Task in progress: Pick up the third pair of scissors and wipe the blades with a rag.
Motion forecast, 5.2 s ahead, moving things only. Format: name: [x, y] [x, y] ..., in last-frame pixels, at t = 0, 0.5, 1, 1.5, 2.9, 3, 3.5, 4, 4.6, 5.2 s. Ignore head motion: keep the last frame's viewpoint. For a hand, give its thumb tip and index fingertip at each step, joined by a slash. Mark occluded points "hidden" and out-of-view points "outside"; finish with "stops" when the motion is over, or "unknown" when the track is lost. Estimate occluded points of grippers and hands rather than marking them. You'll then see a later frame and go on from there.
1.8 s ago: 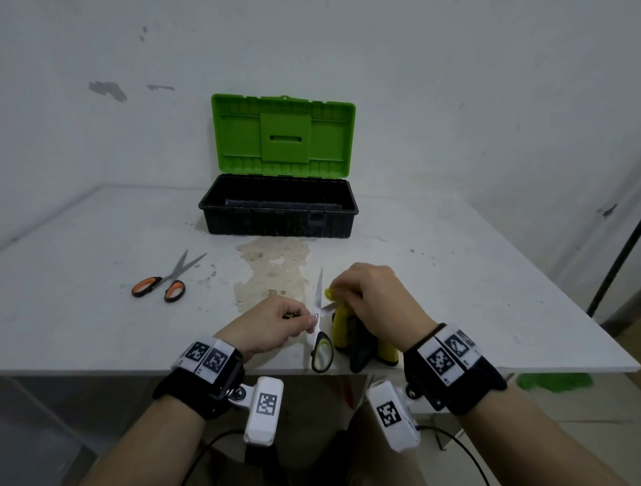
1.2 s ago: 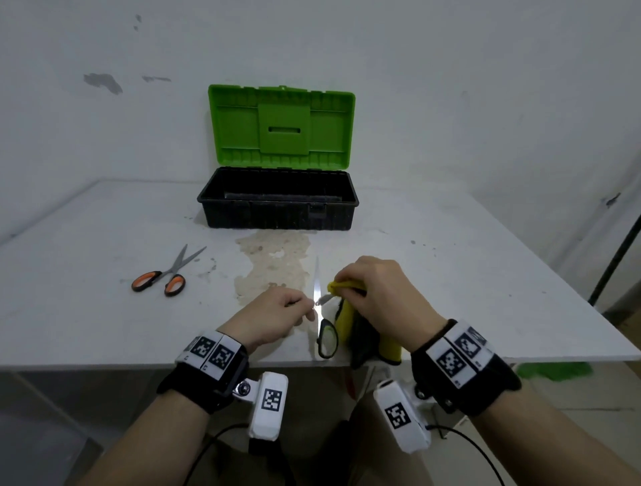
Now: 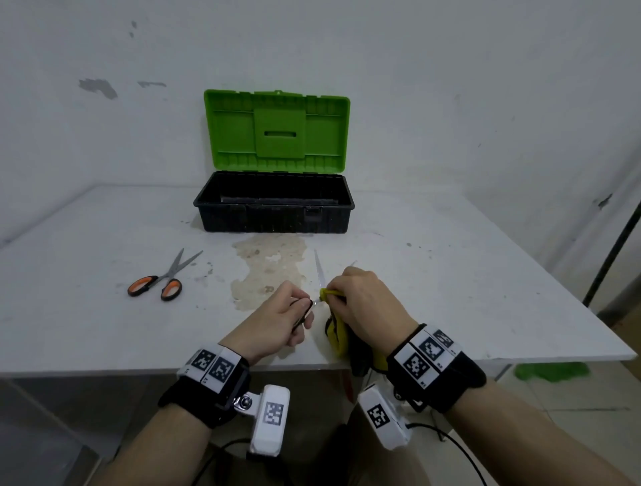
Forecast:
green and black handled scissors: [322, 294] [324, 288] [324, 287] [328, 282] [305, 293] [309, 297] [316, 299] [320, 296] stops
yellow and dark grey rag: [350, 339] [339, 342] [344, 342] [351, 334] [362, 315] [364, 317] [358, 320] [367, 310] [354, 318] [349, 323]
left hand: [305, 298]/[306, 304] [305, 289]/[305, 296] [306, 290]/[305, 297] [311, 289]/[329, 288] [308, 290]/[303, 297] [307, 291]/[302, 297] [314, 297]/[312, 299] [316, 299]/[315, 301] [318, 295]/[316, 296] [321, 295]/[320, 297]
right hand: [324, 291]/[328, 296] [318, 306]/[323, 316] [323, 295]/[329, 307] [334, 282]/[329, 288] [364, 259]/[365, 259] [363, 260]/[364, 262] [337, 287]/[332, 273] [358, 262]/[354, 257] [341, 276]/[337, 271] [338, 283]/[334, 280]

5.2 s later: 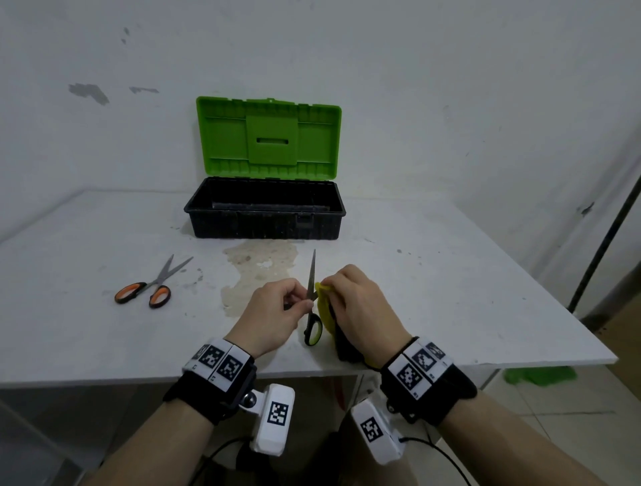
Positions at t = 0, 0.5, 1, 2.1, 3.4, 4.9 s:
green and black handled scissors: [311, 299] [313, 299] [313, 303] [309, 312] [313, 284] [307, 287]
left hand: [311, 302]/[310, 303] [312, 302]/[310, 305] [311, 305]/[309, 307] [303, 314]/[307, 308] [312, 280]/[323, 273] [302, 283]/[310, 285]
right hand: [328, 290]/[324, 287] [328, 287]/[324, 286] [330, 289]/[328, 285] [344, 283]/[342, 284] [321, 280]/[316, 268] [333, 270]/[331, 272]

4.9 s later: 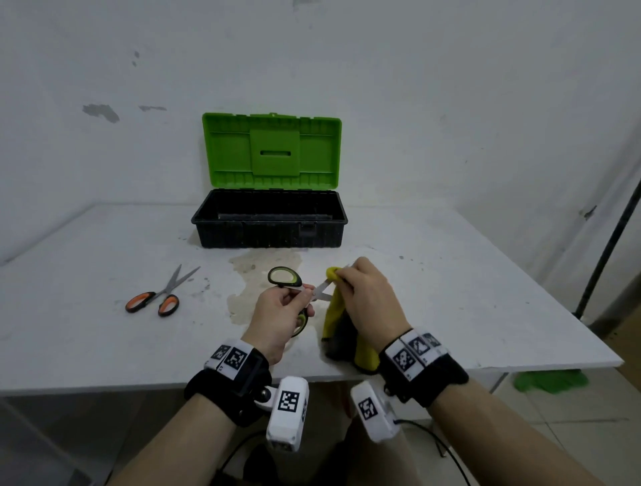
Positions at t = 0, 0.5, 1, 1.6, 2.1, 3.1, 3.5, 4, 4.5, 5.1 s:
green and black handled scissors: [311, 294] [310, 293] [308, 294] [298, 295] [294, 297] [297, 300] [299, 300] [305, 297] [312, 272] [329, 269]
yellow and dark grey rag: [343, 331] [348, 324] [345, 325] [331, 342] [326, 351] [326, 354] [332, 351] [329, 354] [399, 304] [384, 301]
left hand: [306, 289]/[313, 291] [306, 288]/[315, 289] [305, 289]/[313, 291] [283, 276]/[301, 292] [288, 275]/[308, 297] [288, 279]/[307, 278] [283, 275]/[302, 275] [282, 273]/[301, 274] [280, 252]/[302, 257] [299, 254]/[322, 253]
right hand: [335, 276]/[334, 278] [343, 268]/[343, 273] [339, 273]/[339, 276] [315, 301]/[314, 301] [311, 314]/[307, 308] [310, 309]/[309, 312] [317, 301]/[315, 304] [315, 314]/[310, 317] [398, 248]/[397, 256] [332, 288]/[333, 306]

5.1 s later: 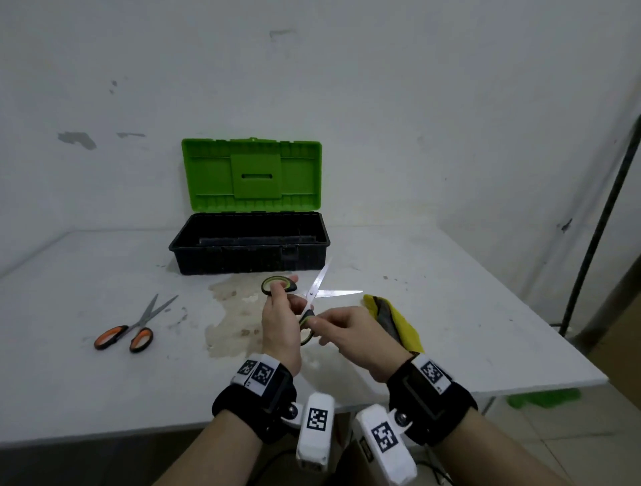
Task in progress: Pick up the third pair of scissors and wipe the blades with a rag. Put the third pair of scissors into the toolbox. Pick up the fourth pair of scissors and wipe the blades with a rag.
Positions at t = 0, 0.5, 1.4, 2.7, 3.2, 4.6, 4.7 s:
green and black handled scissors: [309, 297] [314, 284] [298, 218] hidden hidden hidden hidden
orange and black handled scissors: [137, 324] [137, 324] [137, 324] [137, 324] [137, 324] [258, 312] [268, 322]
yellow and dark grey rag: [393, 321] [393, 321] [393, 321] [393, 321] [393, 321] [346, 331] [348, 338]
left hand: [277, 282]/[301, 280] [283, 302]/[286, 297] [237, 228]/[239, 226] [177, 245]/[174, 241] [172, 300]/[165, 293] [251, 317]/[255, 325] [268, 325]/[269, 338]
right hand: [311, 317]/[313, 335] [328, 301]/[328, 311] [296, 230]/[307, 245] [229, 241]/[246, 243] [312, 287]/[321, 285] [342, 276]/[337, 277] [340, 288]/[334, 286]

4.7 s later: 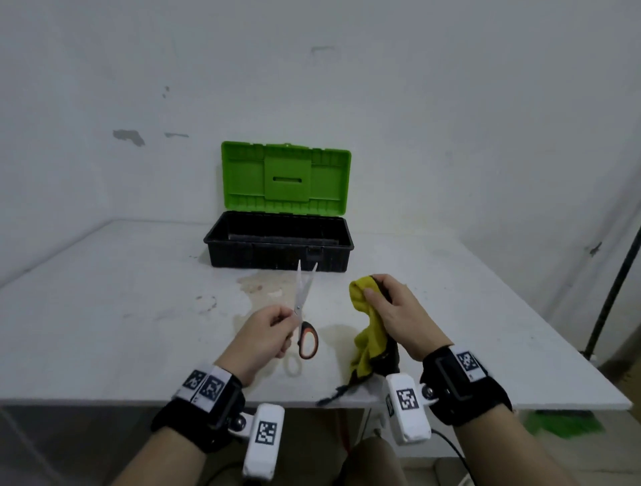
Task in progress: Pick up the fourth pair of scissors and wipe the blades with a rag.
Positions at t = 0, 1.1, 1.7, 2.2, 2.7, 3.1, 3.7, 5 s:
orange and black handled scissors: [298, 313] [323, 322] [331, 329] [332, 330] [331, 331] [329, 329] [328, 333] [332, 327]
yellow and dark grey rag: [372, 336] [364, 363] [372, 357] [374, 353] [372, 353] [365, 362] [378, 347] [371, 358]
left hand: [295, 317]/[296, 328] [326, 321]/[318, 338] [333, 327]/[324, 344] [335, 329]/[326, 346] [334, 329]/[325, 346] [332, 330]/[323, 347] [329, 332]/[321, 345] [328, 332]/[329, 325]
right hand: [366, 287]/[361, 285] [342, 324]/[343, 319] [353, 303]/[353, 303] [355, 300]/[355, 301] [352, 302]/[353, 303] [340, 316]/[341, 317] [370, 293]/[371, 301] [342, 314]/[340, 313]

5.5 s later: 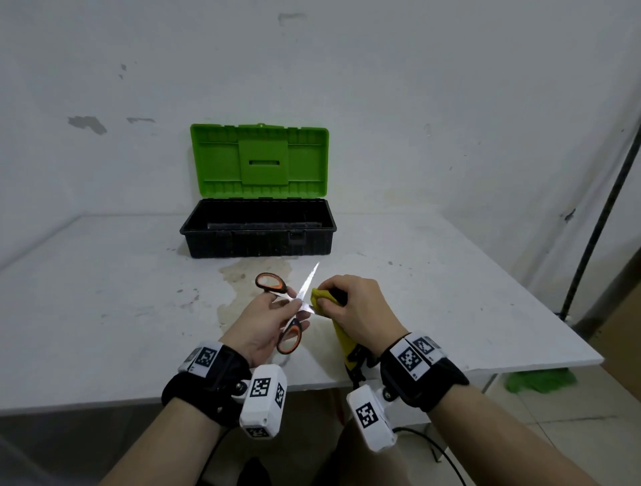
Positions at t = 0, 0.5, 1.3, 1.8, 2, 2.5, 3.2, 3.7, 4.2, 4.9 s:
yellow and dark grey rag: [345, 337] [345, 335] [343, 343] [341, 344] [351, 326] [351, 325] [347, 339] [347, 348] [344, 357] [339, 361]
left hand: [298, 296]/[299, 295] [306, 307]/[308, 308] [304, 308]/[308, 309] [303, 303]/[308, 304] [306, 304]/[308, 305] [305, 304]/[307, 306] [305, 303]/[309, 303] [302, 299]/[304, 299] [299, 301]/[304, 298] [307, 301]/[307, 298]
right hand: [319, 297]/[317, 292] [318, 286]/[318, 291] [315, 296]/[316, 294] [312, 297]/[314, 294] [333, 268]/[335, 271] [334, 264]/[335, 268] [319, 287]/[324, 291] [315, 293]/[317, 295] [306, 311]/[304, 312] [307, 313]/[307, 309]

